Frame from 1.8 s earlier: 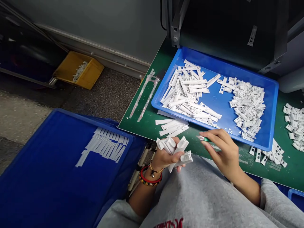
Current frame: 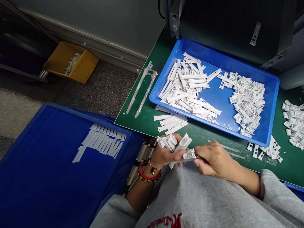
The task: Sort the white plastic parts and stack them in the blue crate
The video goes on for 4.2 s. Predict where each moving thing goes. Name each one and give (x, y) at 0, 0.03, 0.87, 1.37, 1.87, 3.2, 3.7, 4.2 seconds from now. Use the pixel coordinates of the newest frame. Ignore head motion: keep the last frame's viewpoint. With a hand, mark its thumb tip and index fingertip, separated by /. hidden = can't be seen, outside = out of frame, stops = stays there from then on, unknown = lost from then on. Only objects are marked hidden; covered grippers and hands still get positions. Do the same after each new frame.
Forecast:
right hand: (193, 160)/(197, 166) (194, 161)/(197, 166) (187, 168)/(190, 162) unknown

